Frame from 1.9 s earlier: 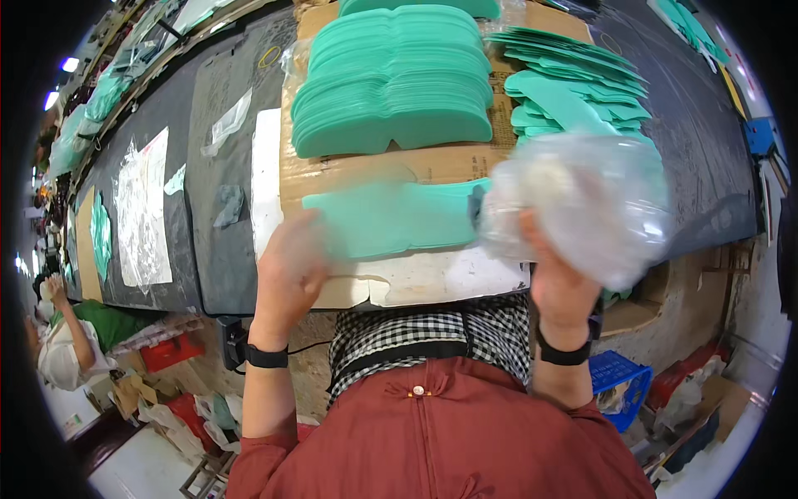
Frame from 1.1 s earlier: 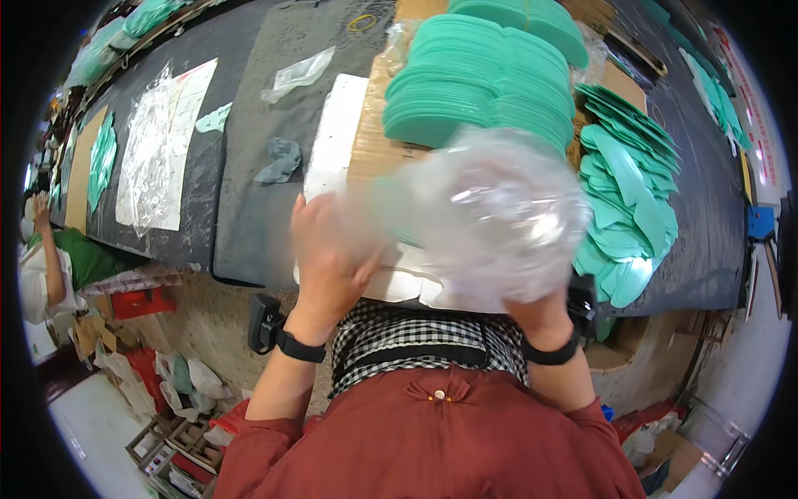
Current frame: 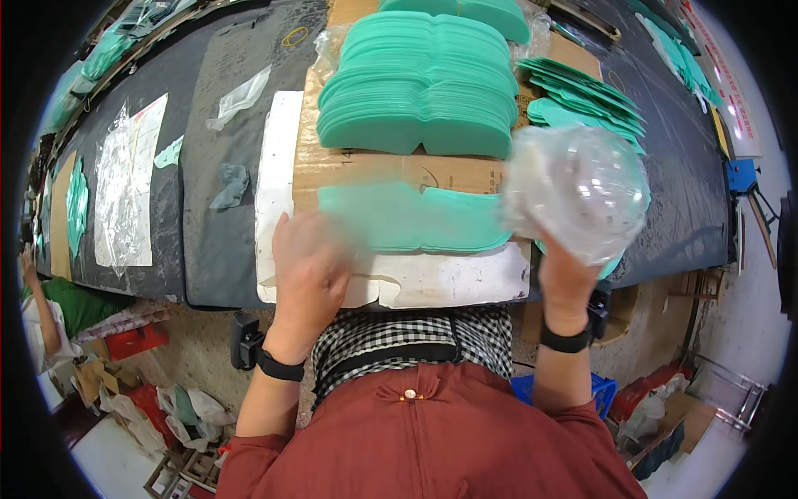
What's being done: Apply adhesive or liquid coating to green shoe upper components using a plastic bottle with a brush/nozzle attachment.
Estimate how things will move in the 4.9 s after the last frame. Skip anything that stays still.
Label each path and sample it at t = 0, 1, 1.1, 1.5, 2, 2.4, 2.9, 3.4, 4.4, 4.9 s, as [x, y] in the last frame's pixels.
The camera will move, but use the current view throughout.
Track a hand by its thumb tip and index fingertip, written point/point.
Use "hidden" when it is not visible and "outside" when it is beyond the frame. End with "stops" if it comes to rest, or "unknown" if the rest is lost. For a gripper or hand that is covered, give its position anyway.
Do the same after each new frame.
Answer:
plastic-wrapped applicator bottle: [575, 192] [272, 262] [337, 259] [577, 245] [305, 331] [601, 262] [653, 249] [372, 193] [250, 283] [598, 200]
green shoe upper piece: [418, 135] [418, 135] [418, 135] [418, 135] [418, 135] [412, 140] [411, 218] stops
left hand: [340, 253]/[353, 233] [234, 243]/[220, 198] [252, 224]/[234, 188] [252, 174]/[244, 146] [241, 166]/[230, 146] [339, 144]/[317, 109] [320, 215]/[319, 203] [315, 232]/[312, 211] [217, 235]/[239, 205] [310, 242]/[314, 224]
right hand: [533, 225]/[565, 191] [295, 264]/[289, 205] [351, 270]/[360, 216] [515, 248]/[551, 213] [321, 326]/[316, 251] [578, 269]/[607, 243] [669, 272]/[669, 201] [356, 243]/[384, 169] [278, 286]/[256, 236] [549, 209]/[580, 172]

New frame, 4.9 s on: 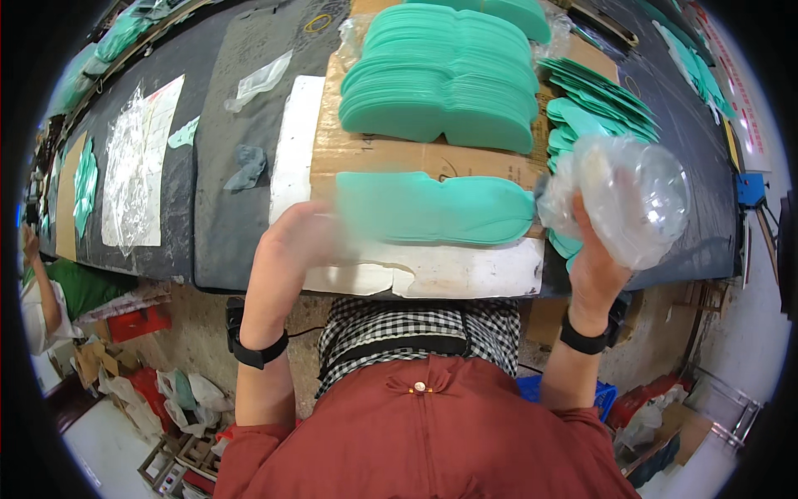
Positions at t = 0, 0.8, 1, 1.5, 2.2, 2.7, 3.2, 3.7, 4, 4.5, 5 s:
plastic-wrapped applicator bottle: [615, 200] [580, 236] [463, 250] [513, 152] [557, 201] [286, 290] [551, 208] [664, 234] [643, 236] [445, 220] [408, 273]
green shoe upper piece: [439, 125] [439, 125] [439, 125] [439, 125] [439, 125] [439, 125] [439, 125] [460, 187] [434, 212] stops
left hand: [326, 227]/[330, 209] [341, 225]/[336, 213] [315, 228]/[319, 206] [267, 221]/[270, 200] [342, 228]/[337, 223] [227, 234]/[228, 210] [363, 229]/[353, 214] [345, 202]/[346, 186] [332, 226]/[343, 219] [331, 242]/[341, 224] [263, 255]/[269, 239]
right hand: [566, 206]/[598, 171] [538, 240]/[568, 207] [433, 262]/[445, 214] [449, 203]/[488, 149] [500, 228]/[523, 184] [303, 290]/[292, 236] [482, 247]/[511, 204] [670, 239]/[676, 212] [637, 244]/[645, 208] [406, 244]/[424, 179] [400, 280]/[405, 216]

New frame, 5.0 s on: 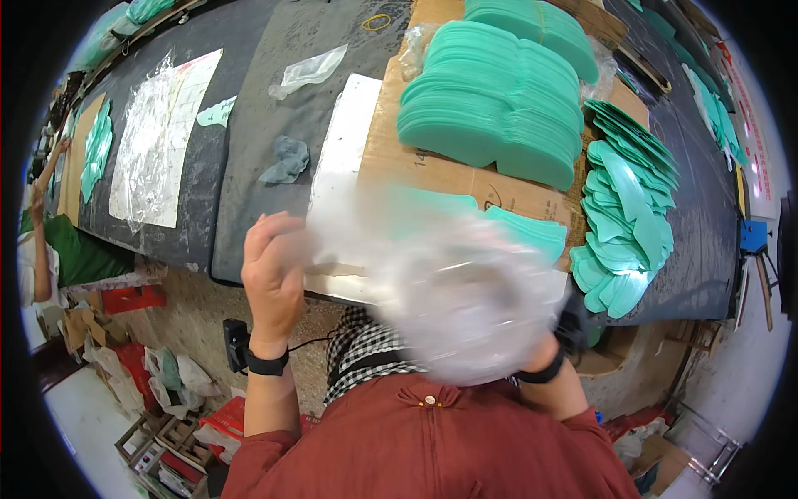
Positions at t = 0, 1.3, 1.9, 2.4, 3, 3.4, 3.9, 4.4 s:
plastic-wrapped applicator bottle: [461, 297] [636, 289] [350, 250] [617, 289] [613, 267] [664, 293] [456, 261] [537, 258]
green shoe upper piece: [491, 152] [491, 152] [491, 152] [491, 152] [485, 150] [464, 233] stops
left hand: [295, 255]/[305, 239] [391, 259]/[412, 243] [306, 254]/[298, 232] [414, 162]/[396, 116] [394, 126]/[388, 102] [391, 238]/[384, 223] [373, 239]/[377, 222] [366, 233]/[378, 215]
right hand: [452, 303]/[465, 241] [604, 284]/[644, 267] [367, 265]/[390, 200] [581, 279]/[617, 262] [585, 271]/[621, 251] [688, 319]/[682, 239] [450, 267]/[477, 208] unknown

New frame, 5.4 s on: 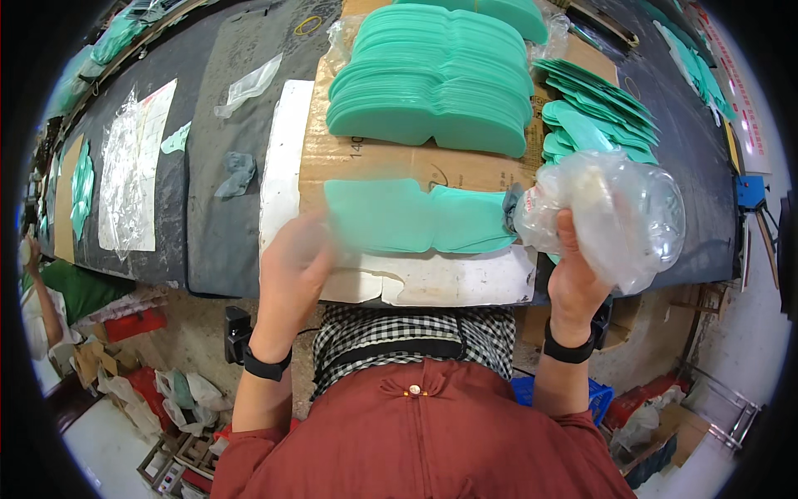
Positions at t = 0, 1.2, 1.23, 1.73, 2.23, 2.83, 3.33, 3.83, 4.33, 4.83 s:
plastic-wrapped applicator bottle: [601, 218] [531, 237] [542, 232] [388, 201] [405, 179] [561, 227] [555, 180] [596, 240] [635, 259] [555, 249]
green shoe upper piece: [430, 128] [430, 128] [430, 128] [430, 128] [430, 128] [430, 128] [430, 128] [430, 128] [435, 235] [479, 225]
left hand: [333, 243]/[329, 219] [289, 240]/[291, 211] [282, 242]/[284, 213] [296, 232]/[292, 193] [293, 218]/[304, 194] [327, 229]/[310, 181] [337, 232]/[327, 189] [337, 230]/[328, 174] [328, 229]/[342, 226] [340, 250]/[359, 229]
right hand: [548, 229]/[600, 192] [459, 252]/[499, 191] [471, 248]/[513, 189] [358, 248]/[354, 206] [346, 233]/[349, 185] [511, 246]/[565, 209] [500, 209]/[525, 174] [567, 238]/[603, 215] [617, 271]/[633, 207] [485, 292]/[523, 209]

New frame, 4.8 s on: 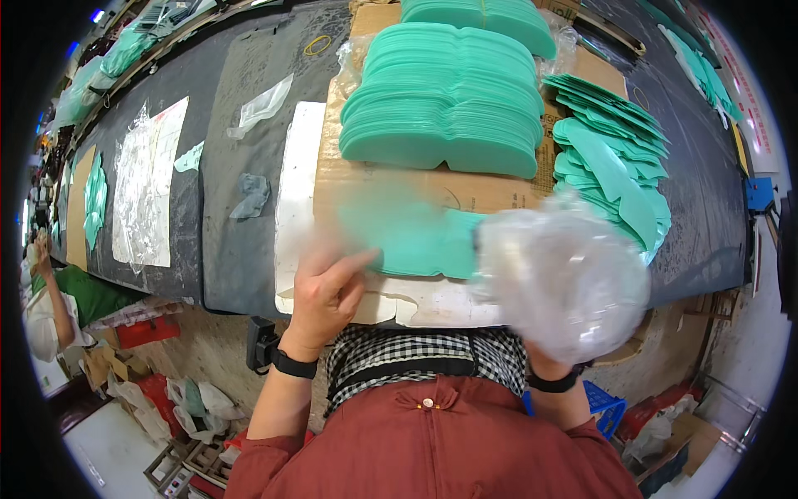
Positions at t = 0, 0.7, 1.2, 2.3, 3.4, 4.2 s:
plastic-wrapped applicator bottle: [561, 274] [379, 237] [367, 273] [267, 297] [375, 309] [643, 264]
green shoe upper piece: [441, 152] [441, 152] [441, 152] [441, 152] [441, 152] [433, 243]
left hand: [352, 273]/[371, 253] [368, 280]/[373, 268] [351, 294]/[348, 272] [326, 312]/[319, 295] [354, 154]/[329, 118] [348, 253]/[341, 229]
right hand: [493, 318]/[530, 235] [367, 272]/[379, 216] [363, 286]/[370, 230] [294, 311]/[283, 253] [391, 309]/[396, 238] [642, 292]/[646, 204]

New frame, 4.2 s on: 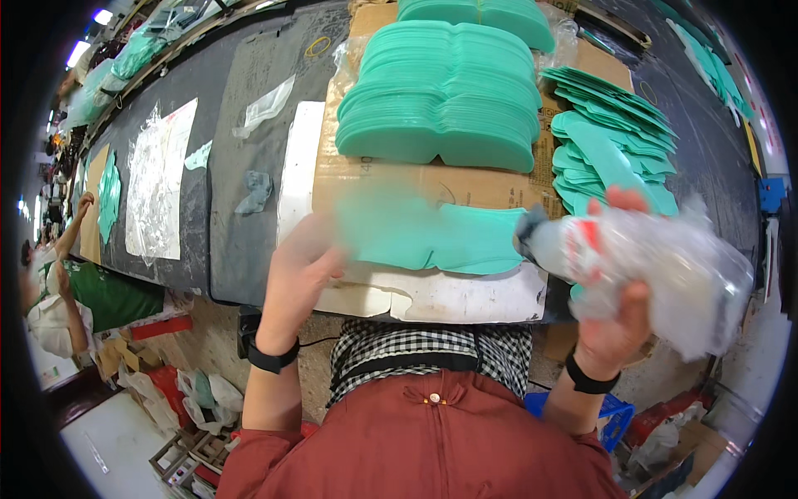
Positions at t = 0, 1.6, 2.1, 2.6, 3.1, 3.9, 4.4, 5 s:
plastic-wrapped applicator bottle: [642, 264] [475, 317] [356, 270] [603, 275] [328, 319] [676, 264] [554, 278] [538, 258]
green shoe upper piece: [436, 147] [436, 147] [436, 147] [436, 147] [436, 147] [447, 257] [419, 241] [419, 241]
left hand: [348, 247]/[343, 223] [267, 229]/[324, 223] [262, 247]/[301, 230] [276, 228]/[315, 217] [271, 250]/[316, 232] [338, 253]/[355, 246] [339, 264]/[357, 247] [357, 268]/[365, 247]
right hand: [638, 294]/[648, 201] [438, 301]/[447, 242] [371, 291]/[380, 231] [582, 274]/[618, 237] [326, 312]/[331, 261] [697, 280]/[694, 245] [499, 279]/[535, 232] [443, 299]/[467, 220]

